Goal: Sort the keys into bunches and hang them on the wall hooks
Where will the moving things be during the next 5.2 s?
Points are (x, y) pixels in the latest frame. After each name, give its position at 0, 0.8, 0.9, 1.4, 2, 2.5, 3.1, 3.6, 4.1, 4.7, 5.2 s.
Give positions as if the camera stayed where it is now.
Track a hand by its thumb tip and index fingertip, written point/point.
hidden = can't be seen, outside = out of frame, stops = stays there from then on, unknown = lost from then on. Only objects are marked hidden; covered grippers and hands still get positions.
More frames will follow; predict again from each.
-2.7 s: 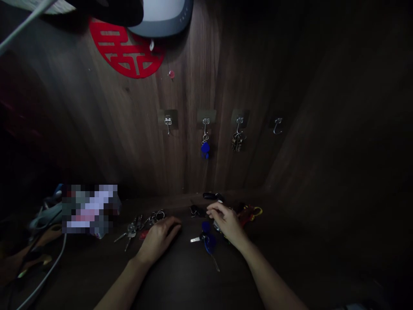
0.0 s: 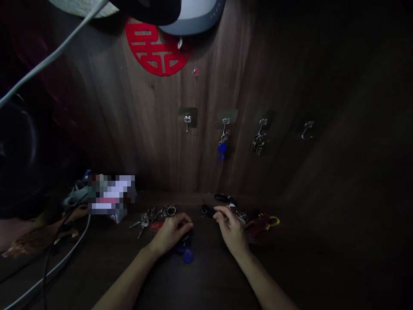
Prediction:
long key on a metal ring: (170, 211) (170, 211) (170, 211) (172, 209) (189, 223) (196, 221) (202, 222) (198, 217) (204, 218) (223, 190) (226, 153)
left hand: (193, 224)/(192, 228) (166, 218)/(169, 219) (167, 221)/(169, 218) (173, 212)/(173, 217) (190, 213)/(187, 219) (195, 215)/(192, 222) (202, 224)/(200, 227) (198, 219)/(195, 223) (190, 210)/(190, 214) (192, 217)/(192, 222) (192, 217)/(192, 222)
right hand: (219, 213)/(214, 211) (219, 214)/(215, 212) (219, 213)/(215, 212) (218, 214)/(213, 213) (206, 221)/(201, 211) (205, 219)/(203, 228) (206, 216)/(202, 223) (204, 221)/(201, 219) (212, 211)/(211, 215) (230, 181)/(229, 184) (233, 141)/(231, 144)

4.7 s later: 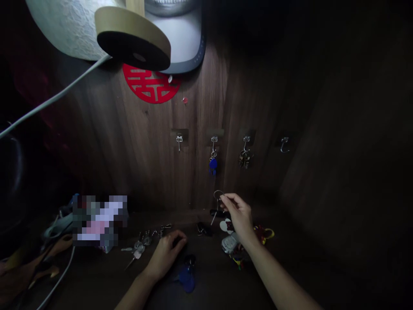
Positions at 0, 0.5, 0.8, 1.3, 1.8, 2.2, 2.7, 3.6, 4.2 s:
long key on a metal ring: (216, 206) (216, 169) (214, 163) (213, 167) stops
left hand: (187, 238)/(188, 243) (187, 238)/(188, 244) (187, 237)/(187, 244) (185, 238)/(187, 244) (185, 239)/(187, 245) (185, 240)/(187, 245) (155, 225)/(158, 226) (153, 233)/(157, 226) (164, 237)/(167, 238)
right hand: (222, 196)/(221, 199) (221, 159)/(220, 161) (218, 154)/(217, 157) (218, 167)/(217, 169) (213, 204)/(211, 207) (205, 228)/(203, 232) (198, 240)/(195, 246) stops

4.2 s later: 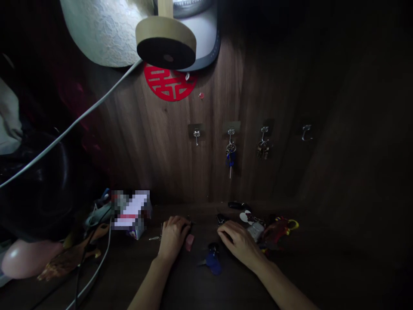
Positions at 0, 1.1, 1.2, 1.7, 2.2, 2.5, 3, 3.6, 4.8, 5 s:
key bunch with red tag: (189, 237) (212, 226) (214, 225) (227, 225) (225, 233) (225, 232) (244, 207) (240, 160) (236, 168) (236, 168)
right hand: (221, 231)/(218, 237) (230, 225)/(223, 225) (230, 225)/(222, 221) (229, 225)/(225, 233) (233, 226)/(225, 235) (226, 232)/(223, 235) (241, 197)/(238, 201) (238, 144)/(236, 149) (245, 193)/(240, 191) (240, 214)/(235, 214)

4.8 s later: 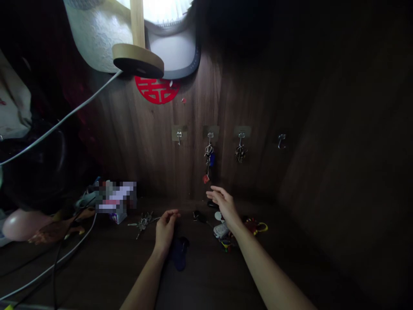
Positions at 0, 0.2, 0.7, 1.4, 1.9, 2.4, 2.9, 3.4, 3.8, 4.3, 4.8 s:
key bunch with blue fobs: (180, 253) (180, 253) (180, 250) (193, 241) (195, 227) (194, 228) (193, 224) (199, 221) (212, 181) (209, 154) (209, 157)
left hand: (176, 213)/(178, 212) (173, 211)/(174, 210) (173, 211)/(173, 211) (190, 220)/(193, 224) (200, 232)/(199, 225) (191, 216)/(194, 231) (188, 215)/(189, 229) (193, 219)/(194, 227) stops
right hand: (212, 189)/(210, 188) (204, 207)/(201, 208) (192, 243)/(182, 236) (197, 227)/(199, 232) (204, 218)/(208, 226) (203, 218)/(200, 213) (200, 220)/(199, 222) (208, 210)/(206, 214) (217, 172)/(215, 175) (213, 141)/(212, 144) (213, 148)/(211, 147)

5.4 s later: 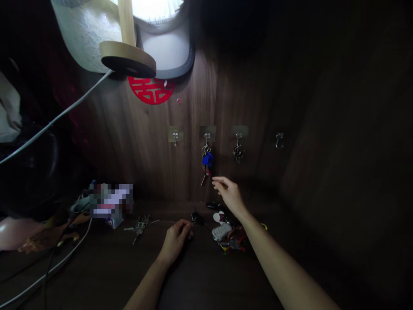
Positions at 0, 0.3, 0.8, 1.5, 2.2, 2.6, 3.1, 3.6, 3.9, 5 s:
black-headed key bunch: (197, 219) (197, 219) (197, 221) (198, 235) (200, 233) (198, 225) (210, 229) (212, 239) (211, 243) (202, 245)
left hand: (192, 223)/(193, 229) (192, 229)/(195, 229) (196, 238)/(200, 230) (185, 239)/(197, 227) (195, 230)/(195, 231) (193, 226)/(199, 221) (208, 239)/(209, 232) (210, 240)/(207, 237) (209, 235)/(210, 238) (194, 221)/(192, 225)
right hand: (215, 182)/(212, 180) (222, 204)/(218, 203) (244, 211)/(240, 206) (207, 236)/(195, 227) (200, 235)/(197, 234) (203, 226)/(196, 225) (213, 214)/(207, 212) (209, 217)/(207, 216) (209, 217)/(205, 216) (197, 226)/(197, 233)

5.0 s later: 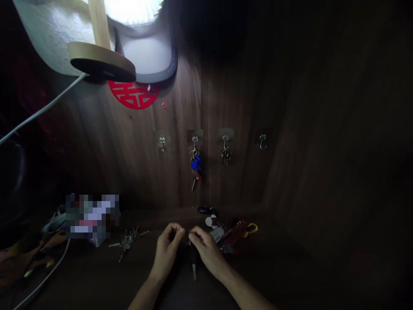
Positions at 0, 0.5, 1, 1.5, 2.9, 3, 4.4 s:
black-headed key bunch: (194, 254) (241, 201) (266, 160) (261, 164) (258, 163) stops
large key bunch with car fob, grey tag and red strap: (224, 231) (224, 231) (224, 231) (224, 231) (212, 250) (212, 249) (204, 252)
left hand: (185, 229)/(182, 234) (189, 229)/(188, 234) (191, 229)/(190, 236) (191, 228)/(190, 236) (205, 262)/(207, 245) (204, 262)/(208, 247) (191, 237)/(192, 226)
right hand: (188, 234)/(188, 242) (239, 188)/(237, 193) (265, 150)/(264, 152) (264, 164)/(257, 163) (210, 238)/(203, 236) (212, 233)/(203, 231) (194, 224)/(193, 228)

